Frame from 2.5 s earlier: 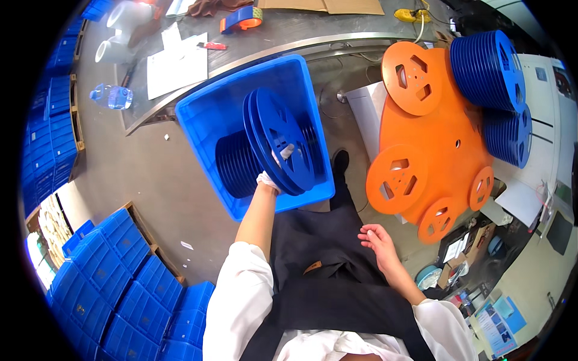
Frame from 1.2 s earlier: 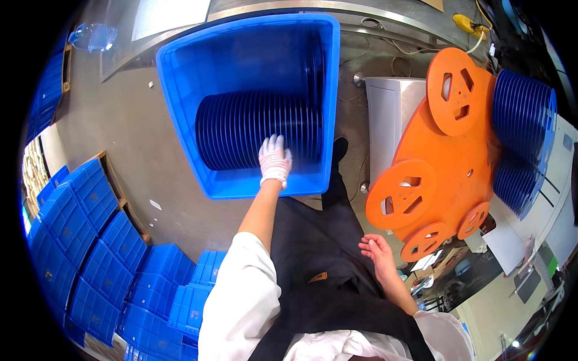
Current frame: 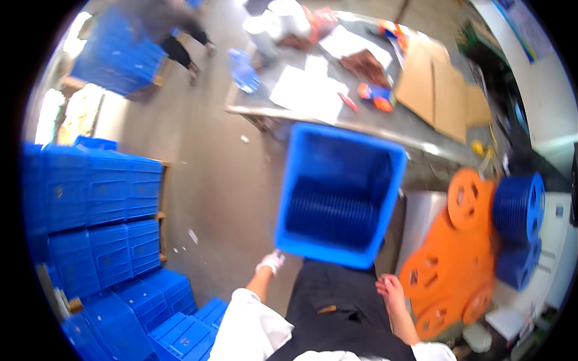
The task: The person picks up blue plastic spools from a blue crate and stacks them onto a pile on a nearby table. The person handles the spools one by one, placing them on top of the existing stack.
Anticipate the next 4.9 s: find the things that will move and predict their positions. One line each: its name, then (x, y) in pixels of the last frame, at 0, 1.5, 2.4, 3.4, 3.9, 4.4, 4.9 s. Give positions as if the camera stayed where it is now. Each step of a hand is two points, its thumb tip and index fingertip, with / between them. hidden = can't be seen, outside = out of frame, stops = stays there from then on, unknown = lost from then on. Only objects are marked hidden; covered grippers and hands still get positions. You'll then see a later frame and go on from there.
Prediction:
left hand: (285, 256)/(280, 249) (254, 271)/(253, 262) (255, 270)/(255, 264) (254, 274)/(254, 266) (252, 278)/(253, 273) (276, 289)/(275, 281) unknown
right hand: (386, 277)/(382, 276) (357, 275)/(357, 267) (350, 277)/(349, 270) (346, 281)/(346, 274) (338, 278)/(337, 271) (347, 265)/(345, 259) (378, 254)/(376, 247)

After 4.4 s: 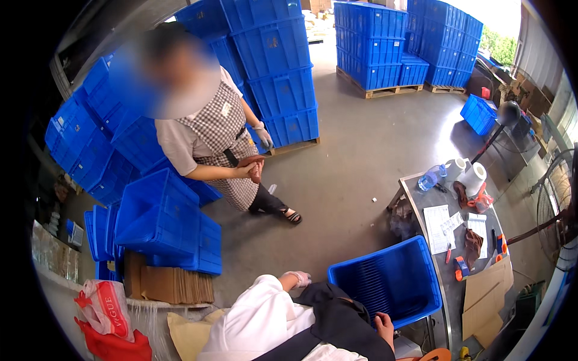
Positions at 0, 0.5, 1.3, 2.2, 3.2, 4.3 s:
right hand: (376, 318)/(376, 315) (387, 332)/(388, 329) (402, 339)/(402, 335) unknown

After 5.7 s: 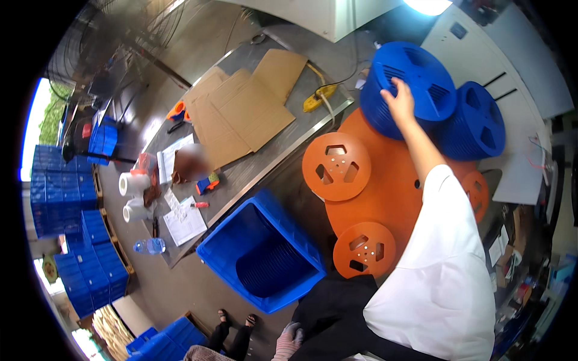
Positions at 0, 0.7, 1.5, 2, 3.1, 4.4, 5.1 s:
stack of blue spools: (411, 83) (380, 102) (358, 211) (227, 339) outside outside outside
left hand: (302, 333)/(298, 325) (307, 327)/(303, 323) (285, 332)/(282, 325) (234, 346)/(227, 339) (235, 356)/(221, 349) outside/(275, 359) outside
right hand: (377, 95)/(387, 82) (370, 108)/(370, 102) (370, 212)/(371, 188) (231, 338)/(232, 337) outside outside outside

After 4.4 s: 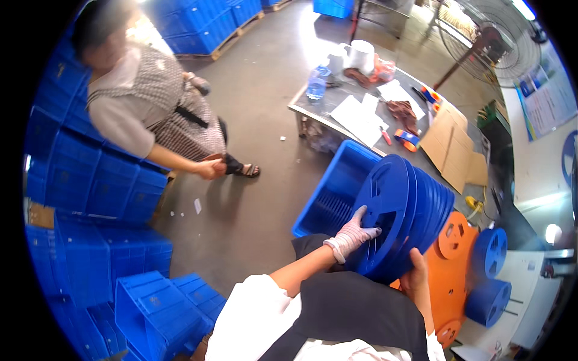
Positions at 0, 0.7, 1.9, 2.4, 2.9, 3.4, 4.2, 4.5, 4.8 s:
stack of blue spools: (404, 219) (411, 234) (409, 230) (415, 253) (417, 272) (418, 270) (416, 247) (395, 235) (390, 240)
blue plastic spool: hidden (320, 190) (295, 179) (328, 196) (370, 204) (365, 207) (389, 199) hidden hidden
left hand: (377, 231)/(364, 206) (301, 193)/(339, 185) (283, 181)/(304, 174) (330, 196)/(338, 202) (370, 205)/(372, 209) (364, 204)/(363, 212) (342, 211)/(342, 205) (408, 261)/(424, 241) (387, 250)/(399, 234)
right hand: (417, 250)/(405, 240) (448, 255)/(433, 258) (449, 272)/(435, 272) (442, 275)/(431, 277) (436, 292)/(425, 294) (436, 290)/(426, 293) (449, 280)/(438, 282) (435, 277)/(421, 279) (429, 277)/(415, 280)

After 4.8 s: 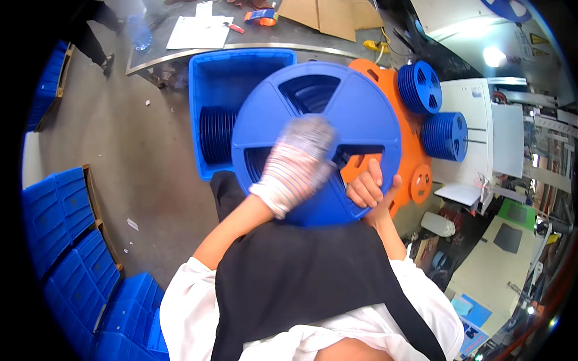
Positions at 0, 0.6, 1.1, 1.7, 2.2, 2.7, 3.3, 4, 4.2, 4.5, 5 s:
stack of blue spools: (316, 144) (316, 132) (312, 129) (325, 119) (330, 118) (329, 120) (320, 126) (348, 107) (352, 104) (341, 107) (303, 113)
small bunch of blue spools: hidden hidden (170, 144) (160, 147) (128, 166) (190, 133) (188, 132) (157, 149) (153, 154) (178, 144) (234, 125)
left hand: (319, 158)/(323, 128) (263, 146)/(245, 122) (149, 164)/(192, 143) (137, 173)/(178, 144) (117, 203)/(130, 154) (204, 151)/(211, 135) (180, 149)/(223, 130) (136, 187)/(170, 155) (135, 190)/(163, 147) (195, 151)/(214, 137) (271, 156)/(283, 141)
right hand: (401, 175)/(381, 183) (389, 167)/(361, 171) (361, 158)/(341, 161) (411, 163)/(395, 163) (421, 178)/(401, 180) (402, 166)/(378, 166) (344, 144)/(331, 134) (439, 162)/(417, 157) (442, 163)/(420, 159) (430, 150)/(401, 145) (300, 187)/(289, 155)

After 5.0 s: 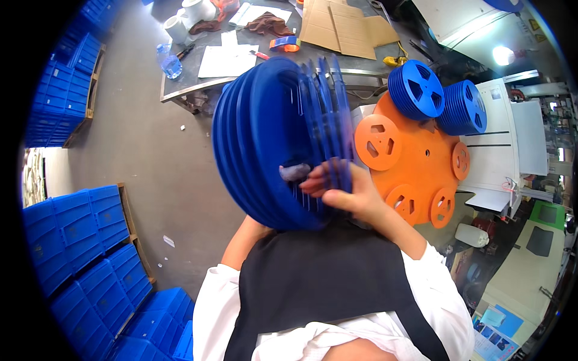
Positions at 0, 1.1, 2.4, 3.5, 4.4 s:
stack of blue spools: (327, 131) (394, 159) (389, 163) (336, 155) (330, 134)
small bunch of blue spools: (269, 144) (288, 121) (296, 127) hidden hidden
left hand: (302, 170)/(313, 157) (276, 136)/(307, 130) (283, 135)/(294, 129) (362, 171)/(362, 138) (298, 161)/(291, 144)
right hand: (327, 193)/(318, 168) (417, 159)/(407, 156) (400, 179)/(394, 179) (421, 168)/(403, 175) (358, 156)/(340, 146)

